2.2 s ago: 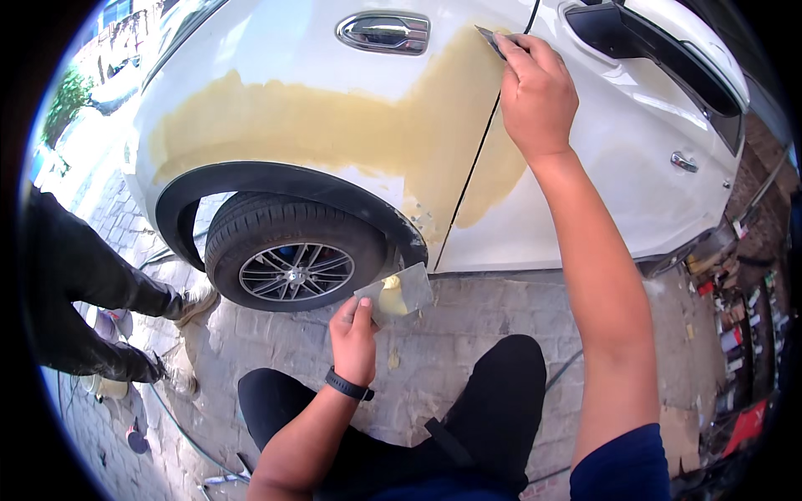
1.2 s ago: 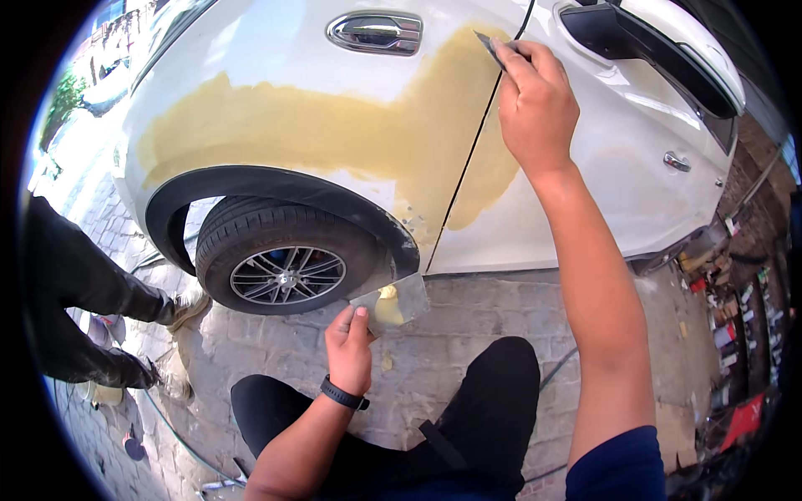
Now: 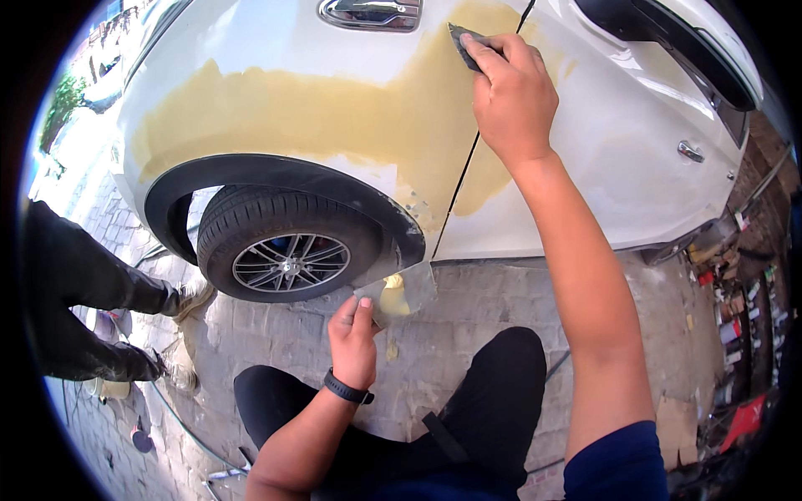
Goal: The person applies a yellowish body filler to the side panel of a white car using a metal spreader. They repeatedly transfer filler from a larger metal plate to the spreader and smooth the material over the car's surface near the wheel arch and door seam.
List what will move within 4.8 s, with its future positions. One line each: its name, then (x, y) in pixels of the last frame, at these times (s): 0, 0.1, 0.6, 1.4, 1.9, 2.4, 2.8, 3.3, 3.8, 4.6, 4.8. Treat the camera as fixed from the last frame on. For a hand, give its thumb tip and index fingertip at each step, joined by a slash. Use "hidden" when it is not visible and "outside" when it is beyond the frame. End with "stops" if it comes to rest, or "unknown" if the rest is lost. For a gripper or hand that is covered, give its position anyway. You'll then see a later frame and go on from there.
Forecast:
small metal spreader: (470, 46) (456, 69) (443, 173) (381, 312) (490, 2) (450, 67) (431, 160) (493, 14) (434, 152) (447, 67) (420, 128)
larger rectangular metal plate: (396, 293) (396, 293) (375, 286) (366, 266) (374, 275) (376, 279) (371, 279) (379, 280) (379, 282) (379, 287) (376, 288)
left hand: (366, 298)/(380, 297) (364, 299)/(379, 298) (339, 298)/(354, 290) (332, 282)/(349, 275) (344, 286)/(359, 291) (346, 291)/(363, 294) (342, 291)/(359, 287) (349, 290)/(366, 286) stops
right hand: (486, 67)/(469, 46) (472, 86)/(455, 67) (426, 185)/(418, 168) (413, 317)/(380, 307) (507, 16)/outside (461, 85)/(441, 61) (419, 170)/(403, 154) (500, 24)/(486, 3) (422, 170)/(403, 150) (456, 86)/(440, 62) (420, 147)/(403, 123)

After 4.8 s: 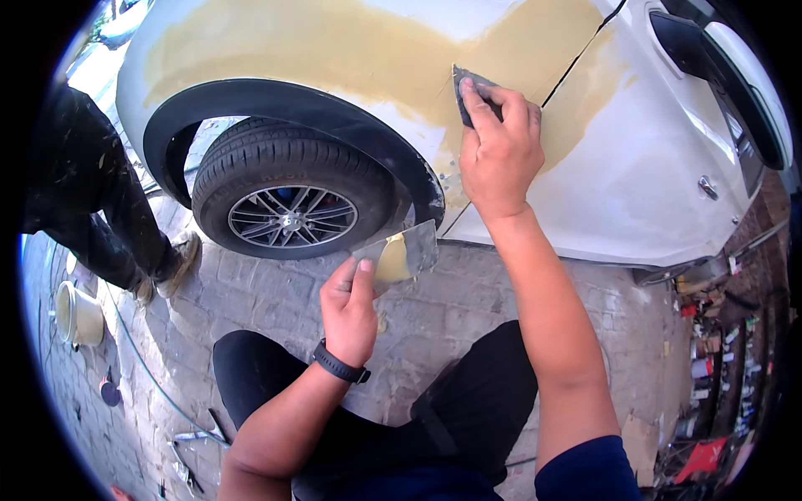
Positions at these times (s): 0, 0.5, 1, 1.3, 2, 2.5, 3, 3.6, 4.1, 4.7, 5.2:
small metal spreader: (480, 96) (504, 67) (480, 111) (475, 134) (480, 115) (495, 51) (519, 44) (456, 149) (598, 11) (464, 116) (585, 50)
right hand: (475, 116)/(464, 87) (504, 84)/(490, 58) (463, 121)/(448, 98) (490, 152)/(471, 121) (470, 129)/(446, 101) (500, 73)/(487, 50) (526, 71)/(513, 44) (466, 161)/(452, 135) (602, 24)/(593, 5) (444, 131)/(441, 99) (590, 73)/(585, 45)

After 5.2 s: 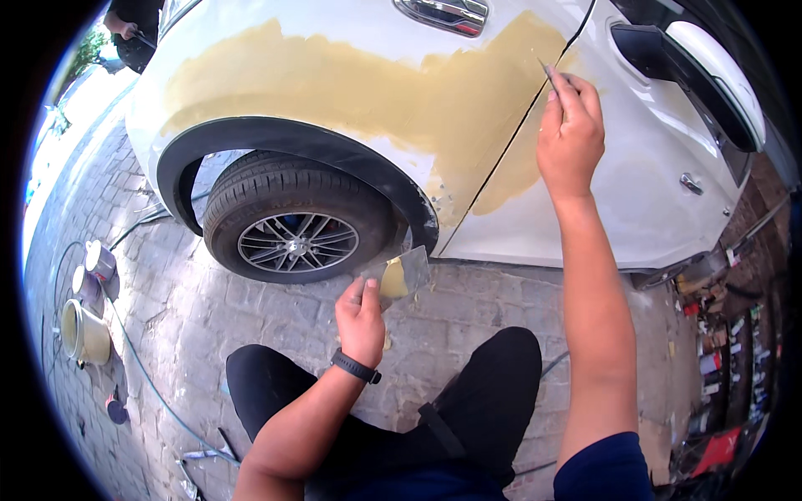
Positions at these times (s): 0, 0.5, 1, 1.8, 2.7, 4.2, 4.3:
small metal spreader: (549, 75) (480, 79) (451, 189) (498, 109) (459, 264) (545, 39) (542, 39)
larger rectangular metal plate: (395, 278) (398, 278) (392, 280) (391, 281) (407, 298) (432, 292) (433, 291)
left hand: (372, 279)/(385, 278) (375, 279)/(389, 282) (369, 282)/(382, 281) (362, 286)/(377, 288) (375, 282)/(386, 295) (412, 288)/(415, 283) (412, 288)/(415, 283)
right hand: (554, 95)/(548, 71) (477, 100)/(475, 70) (446, 204)/(426, 183) (504, 131)/(494, 105) (463, 274)/(453, 254) (552, 55)/(543, 32) (549, 58)/(540, 34)

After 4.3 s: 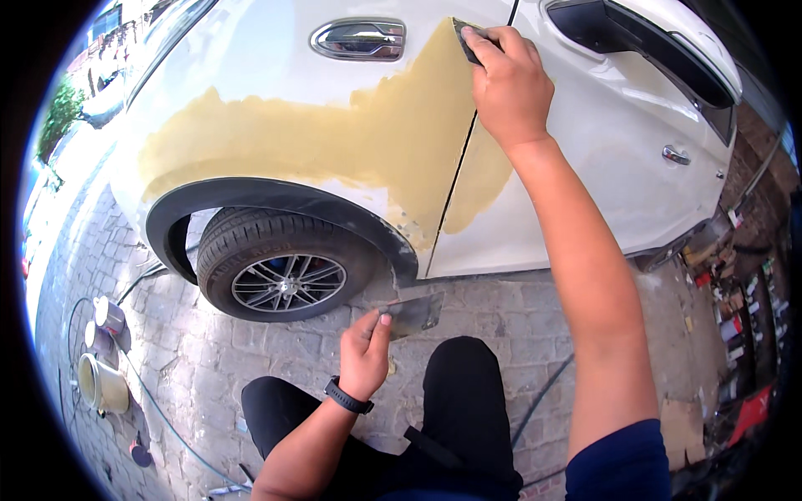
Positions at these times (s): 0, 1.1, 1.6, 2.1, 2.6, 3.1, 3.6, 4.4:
small metal spreader: (470, 41) (456, 137) (439, 203) (435, 246) (475, 33) (449, 121) (439, 213) (427, 318)
larger rectangular metal plate: (409, 316) (385, 319) (372, 326) (369, 323) (385, 314) (375, 321) (372, 330) (388, 333)
left hand: (386, 316)/(391, 310) (358, 322)/(370, 319) (339, 329)/(348, 318) (341, 326)/(352, 317) (357, 318)/(366, 316) (344, 326)/(356, 321) (340, 332)/(349, 321) (356, 316)/(373, 316)
right hand: (482, 59)/(466, 37) (451, 144)/(432, 128) (420, 209)/(413, 197) (427, 245)/(419, 234) (495, 54)/(480, 30) (465, 140)/(443, 115) (424, 219)/(417, 208) (437, 331)/(422, 316)

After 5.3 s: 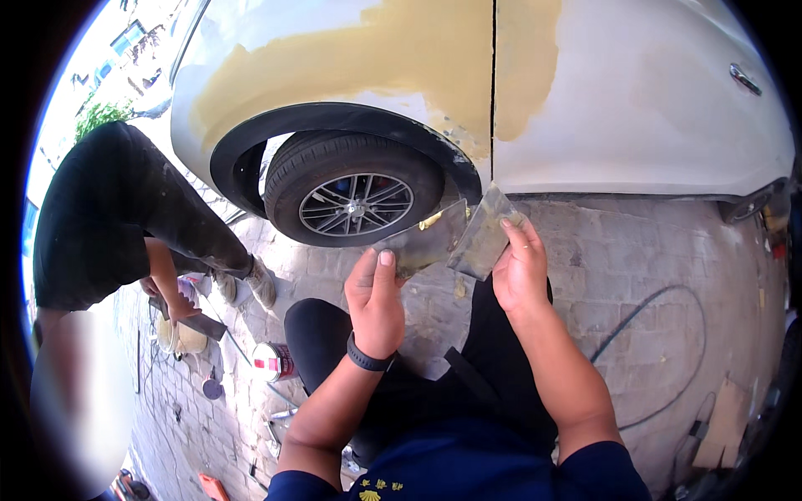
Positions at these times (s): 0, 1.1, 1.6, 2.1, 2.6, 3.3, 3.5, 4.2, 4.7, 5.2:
small metal spreader: (485, 233) (475, 224) (504, 149) (497, 119) (460, 111) (457, 110) (488, 115) (489, 123) (488, 119) (491, 141)
larger rectangular metal plate: (421, 242) (412, 228) (401, 229) (406, 234) (406, 237) (408, 238) stops
left hand: (383, 255)/(400, 245) (377, 240)/(389, 234) (373, 238)/(384, 234) (378, 238)/(390, 243) (382, 236)/(394, 239) stops
right hand: (505, 220)/(501, 211) (495, 210)/(492, 205) (524, 143)/(521, 135) (494, 126)/(502, 106) (455, 132)/(471, 104) (452, 133)/(468, 104) (475, 137)/(494, 112) (473, 145)/(493, 120) (470, 143)/(490, 117) (480, 158)/(498, 136)

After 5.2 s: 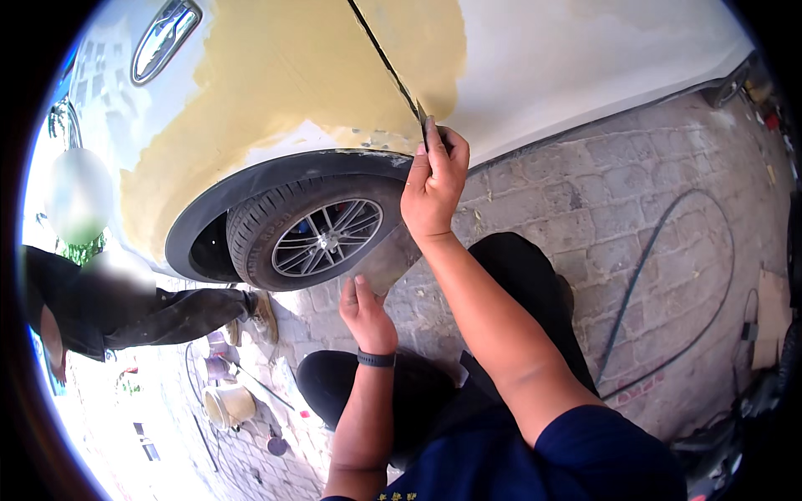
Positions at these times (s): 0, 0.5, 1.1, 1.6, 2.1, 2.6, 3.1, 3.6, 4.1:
small metal spreader: (424, 128) (410, 130) (455, 157) (438, 130) (415, 78) (387, 11) (413, 261) (433, 50) (374, 165)
larger rectangular metal plate: (385, 262) (383, 260) (384, 261) (383, 260) (388, 252) (387, 253) (395, 283) (360, 275) (358, 277)
left hand: (358, 277)/(369, 272) (359, 273)/(370, 266) (355, 275)/(370, 270) (356, 273)/(371, 279) (363, 269)/(376, 273) (362, 269)/(376, 268) (354, 284)/(369, 268) (324, 287)/(335, 273) (323, 289)/(336, 275)
right hand: (420, 153)/(428, 119) (403, 162)/(410, 125) (463, 156)/(460, 142) (444, 129)/(439, 114) (421, 77)/(418, 66) outside (434, 273)/(415, 260) (430, 71)/(429, 44) (406, 175)/(376, 158)

